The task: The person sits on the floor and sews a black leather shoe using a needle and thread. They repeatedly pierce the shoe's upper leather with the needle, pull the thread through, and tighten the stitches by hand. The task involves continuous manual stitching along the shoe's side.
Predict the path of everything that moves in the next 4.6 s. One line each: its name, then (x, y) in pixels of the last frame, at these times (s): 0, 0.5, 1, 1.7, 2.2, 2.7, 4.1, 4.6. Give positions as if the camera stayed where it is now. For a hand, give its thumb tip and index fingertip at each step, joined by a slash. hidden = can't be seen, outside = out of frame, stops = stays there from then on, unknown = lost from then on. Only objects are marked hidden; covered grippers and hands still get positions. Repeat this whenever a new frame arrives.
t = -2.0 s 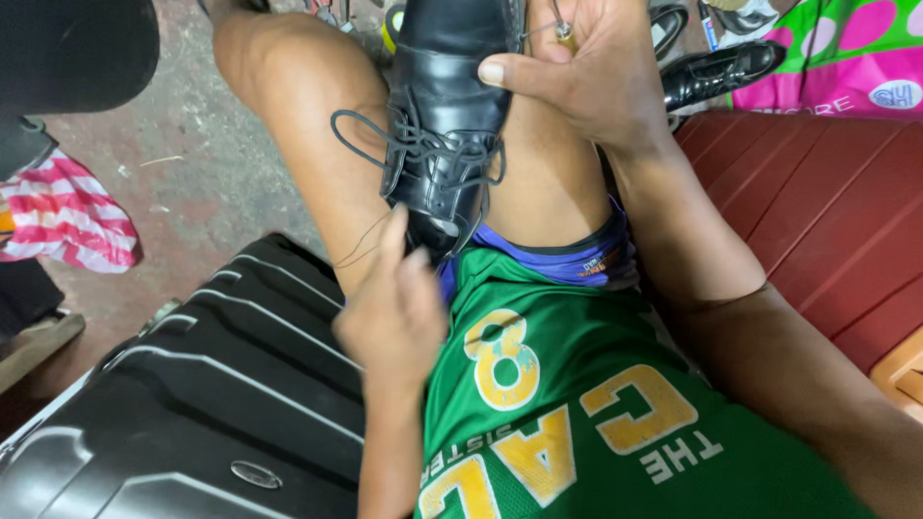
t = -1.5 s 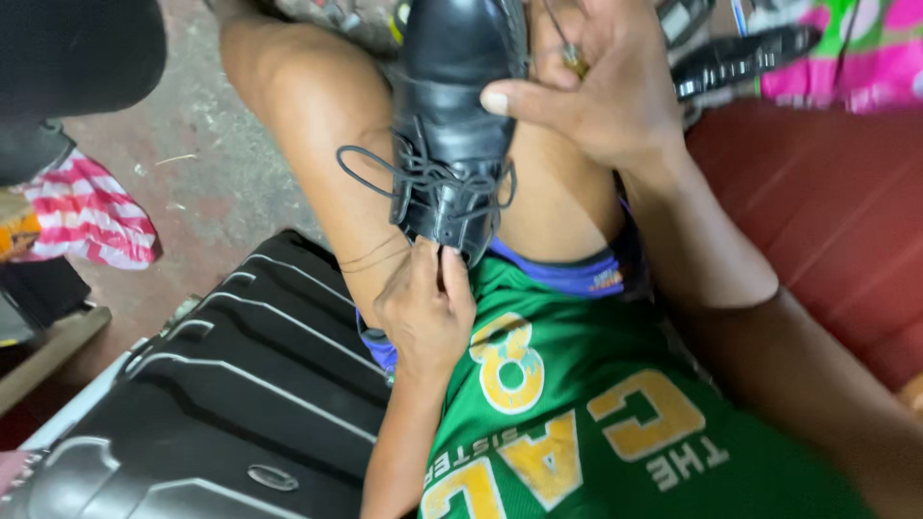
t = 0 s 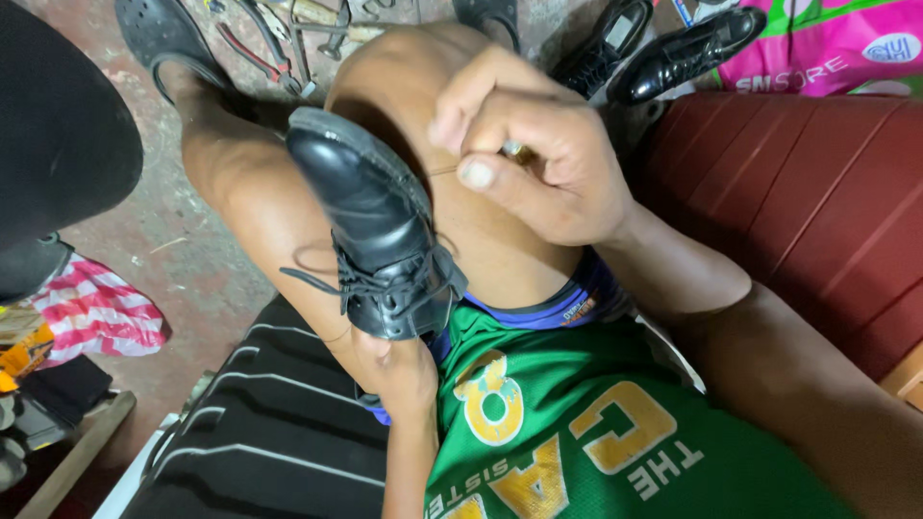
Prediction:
black leather lace-up shoe: (378, 234) (381, 243) (391, 232) (395, 226) (357, 263) (366, 236) (386, 248) (389, 243)
stitching awl with yellowish handle: (512, 148) (412, 216) (444, 161) (422, 107) hidden hidden hidden hidden
black sewing thread: (440, 172) (351, 348) (343, 336) (331, 320) (425, 148) (433, 136) (346, 329) (346, 329)
left hand: (407, 308)/(388, 279) (422, 298)/(428, 283) (430, 304)/(439, 293) (431, 295)/(433, 262) (406, 320)/(401, 282) (412, 278)/(416, 256) (447, 281)/(448, 260) (445, 282)/(446, 262)
right hand: (469, 166)/(488, 174) (350, 210)/(385, 203) (361, 149)/(390, 158) (358, 90)/(377, 104) (434, 47)/(419, 63) (565, 45)/(554, 30) (436, 187)/(415, 143) (465, 169)/(424, 156)

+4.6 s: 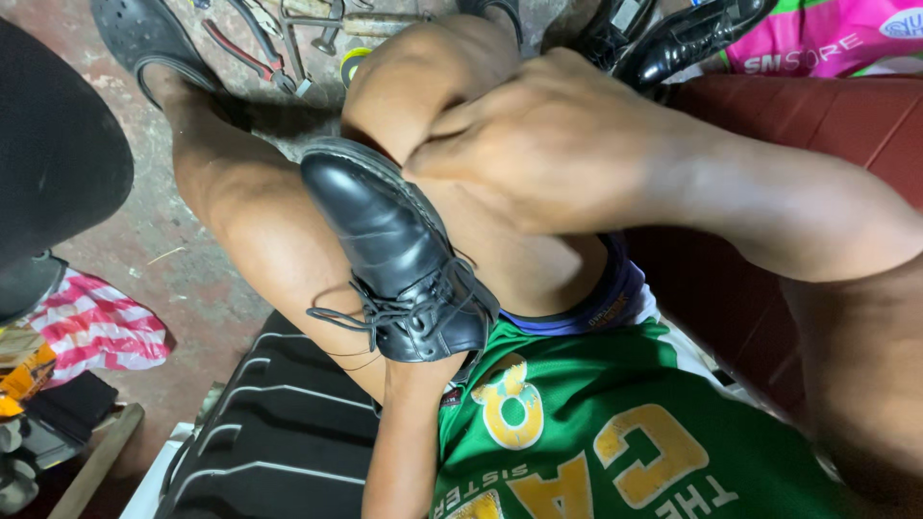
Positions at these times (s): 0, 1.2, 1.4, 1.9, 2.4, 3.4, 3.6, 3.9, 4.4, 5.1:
black leather lace-up shoe: (392, 252) (403, 253) (400, 244) (381, 231) (393, 228) (389, 197) (366, 216) (372, 203) (359, 181) (379, 181)
stitching awl with yellowish handle: hidden (394, 198) (412, 183) (459, 145) (481, 143) (500, 159) (531, 161) (466, 180) (457, 159) (474, 161)
black sewing thread: (346, 358) (346, 358) (346, 358) (341, 362) (353, 359) (326, 372) hidden hidden hidden hidden
left hand: (454, 289)/(454, 267) (461, 289)/(458, 264) (458, 279)/(454, 253) (277, 396)/(272, 399) (362, 354)/(346, 363) (413, 278)/(415, 251) (383, 319)/(389, 286) (394, 247)/(402, 217) (339, 243)/(346, 216) (345, 243)/(352, 217)
right hand: (468, 185)/(421, 174) (410, 197)/(406, 185) (369, 200)/(363, 168) (415, 162)/(433, 155) (445, 155)/(447, 151) (459, 177)/(455, 166) (481, 184)/(451, 174) (462, 187)/(443, 168) (499, 160)/(476, 144) (507, 163)/(486, 151)

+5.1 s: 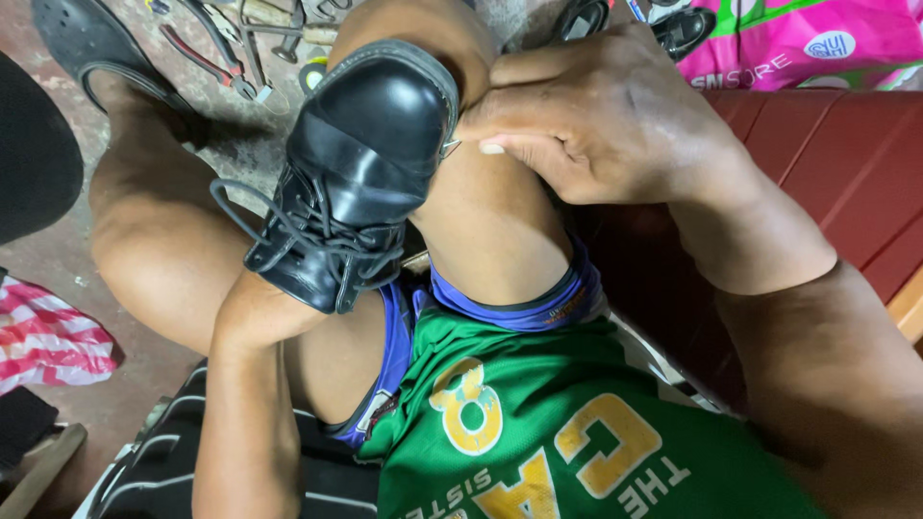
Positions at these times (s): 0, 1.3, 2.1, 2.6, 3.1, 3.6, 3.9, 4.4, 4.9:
black leather lace-up shoe: (353, 176) (343, 176) (344, 170) (339, 187) (348, 189) (428, 78) stops
stitching awl with yellowish handle: (457, 143) (445, 143) (451, 134) (458, 137) hidden hidden hidden hidden (516, 140)
black sewing thread: hidden hidden hidden (459, 143) (477, 119) (508, 114) (525, 100) (516, 159) (479, 135)
left hand: (316, 237)/(325, 210) (312, 222)/(318, 195) (328, 238)/(331, 212) (330, 243)/(330, 215) (309, 301)/(309, 265) (460, 185)/(455, 171) (468, 164)/(471, 156) (458, 171)/(455, 162) (448, 143)/(440, 138)
right hand: (490, 146)/(469, 133) (490, 148)/(470, 135) (488, 170)/(470, 124) (449, 151)/(509, 122) (505, 97)/(570, 93) (486, 167)/(534, 137) (489, 167)/(529, 131) (513, 208)/(506, 182) (448, 147)/(457, 137)

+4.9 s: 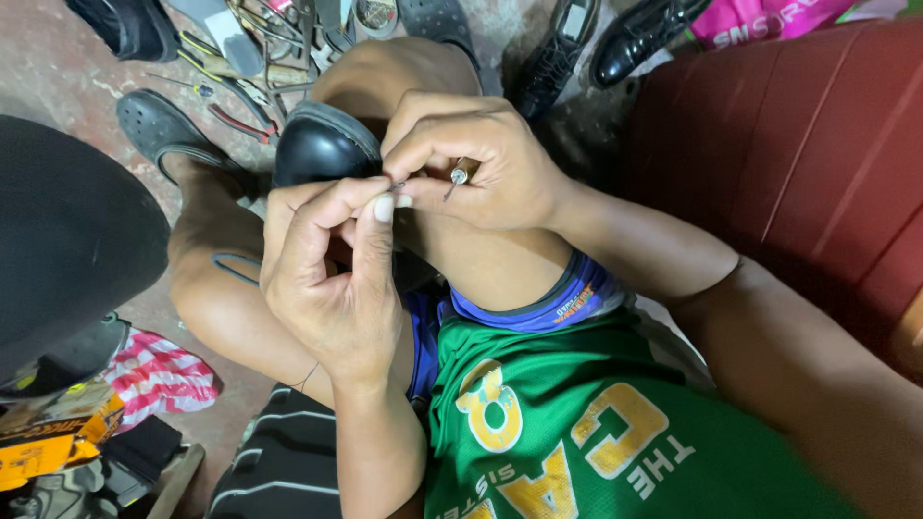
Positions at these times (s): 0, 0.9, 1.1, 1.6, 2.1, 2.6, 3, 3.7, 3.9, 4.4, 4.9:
black leather lace-up shoe: (320, 161) (320, 161) (320, 161) (320, 161) (320, 161) (320, 161) (320, 161) (320, 161) (320, 161) (320, 161) (313, 253)
stitching awl with yellowish handle: (460, 173) (464, 171) (459, 180) (458, 180) (455, 182) (451, 190) (530, 153) (505, 150) (498, 150) (481, 148) (466, 186)
black sewing thread: (395, 187) (381, 178) (372, 187) (378, 191) (382, 185) (373, 186) (441, 185) (419, 233) (445, 166) (419, 119) (323, 369)
left hand: (388, 191)/(377, 189) (366, 198)/(360, 189) (367, 202)/(354, 192) (370, 191)/(363, 198) (379, 197)/(363, 201) (334, 207)/(299, 201) (406, 211)/(375, 159) (464, 205)/(353, 128) (470, 203)/(373, 119) (453, 182)/(326, 117) (344, 354)/(256, 329)
right hand: (397, 190)/(402, 181) (399, 188)/(401, 177) (395, 193)/(397, 182) (392, 194)/(393, 180) (402, 170)/(414, 161) (400, 189)/(414, 160) (475, 182)/(486, 172) (518, 114)/(509, 96) (468, 149)/(453, 130) (507, 129)/(486, 93) (422, 225)/(416, 128)

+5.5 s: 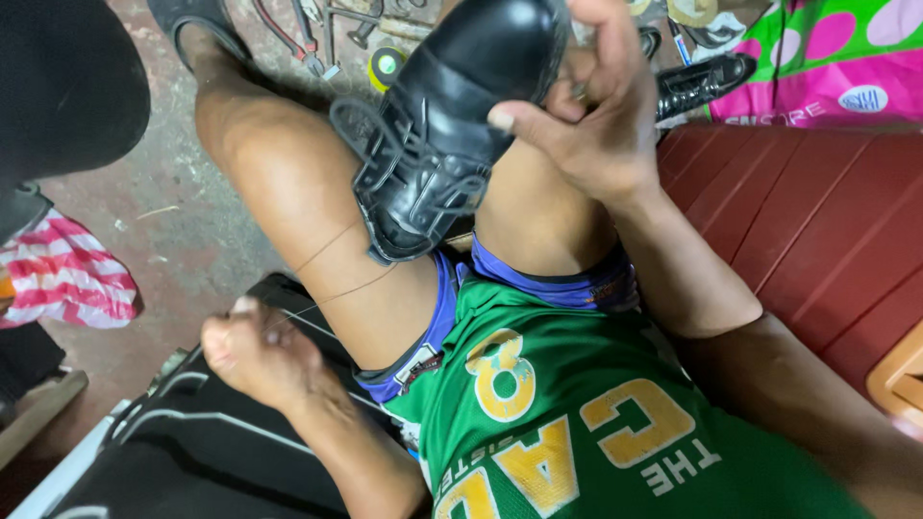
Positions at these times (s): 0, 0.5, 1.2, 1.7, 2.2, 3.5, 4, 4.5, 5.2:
black leather lace-up shoe: (450, 127) (438, 137) (481, 83) (473, 76) (477, 90) (454, 171) (446, 177) (457, 155) (447, 139)
stitching awl with yellowish handle: (580, 91) (576, 88) (575, 105) (519, 44) (526, 54) (513, 106) (532, 109) (546, 105) hidden
black sewing thread: (329, 267) (326, 280) (333, 236) (345, 223) (352, 222) (330, 255) (347, 283) (355, 267) (539, 11)
left hand: (252, 307)/(247, 343) (199, 296)/(196, 299) (401, 204)/(406, 185) (400, 192)/(413, 210) (419, 209)/(399, 186) (377, 293)/(371, 326) (413, 284)/(407, 274) (431, 241)/(444, 218) (434, 234)/(446, 234)
right hand: (497, 114)/(555, 21) (498, 115)/(563, 41) (498, 153)/outside (469, 107)/outside (458, 98)/outside (459, 149)/(460, 49) (458, 140)/(473, 36) (470, 139)/(492, 38) (440, 92)/(476, 109)

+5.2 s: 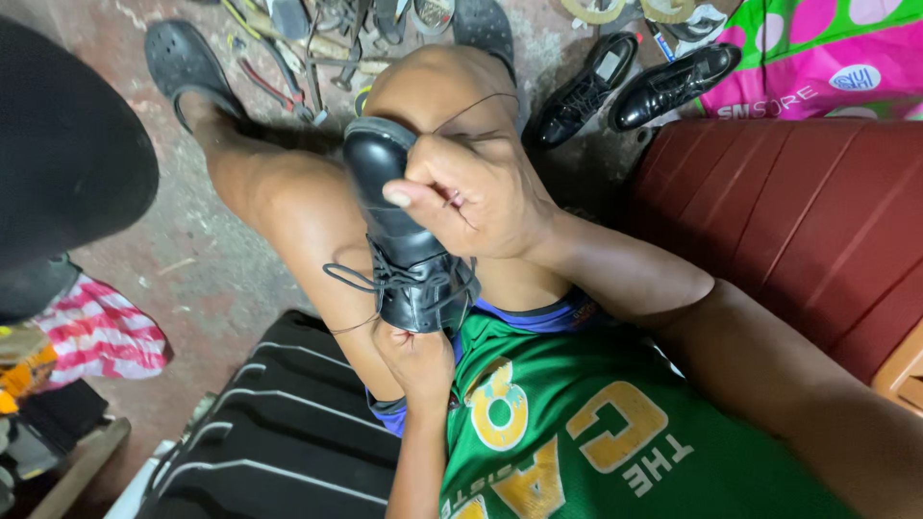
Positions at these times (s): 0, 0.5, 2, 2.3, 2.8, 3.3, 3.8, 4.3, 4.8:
black leather lace-up shoe: (404, 234) (413, 224) (419, 281) (408, 311) (412, 322) (421, 306) (437, 293) (441, 301) (447, 301)
stitching awl with yellowish handle: hidden hidden (530, 195) (672, 77) (426, 266) (420, 250) (430, 244) (440, 239) (454, 242)
black sewing thread: (469, 108) hidden (451, 239) (461, 195) (474, 144) stops
left hand: (424, 290)/(435, 287) (427, 296)/(439, 289) (398, 233)/(369, 204) (351, 263)/(333, 224) (374, 275)/(357, 233) (399, 253)/(376, 219) (426, 246)/(393, 205) (425, 256)/(396, 220) (440, 270)/(410, 216)
right hand: (392, 189)/(431, 195) (434, 85)/(452, 114) (485, 236)/(480, 222) (590, 125)/(587, 102) (465, 269)/(423, 259) (465, 266)/(428, 239) (478, 269)/(443, 214) (475, 244)/(441, 237) (484, 239)/(461, 239)

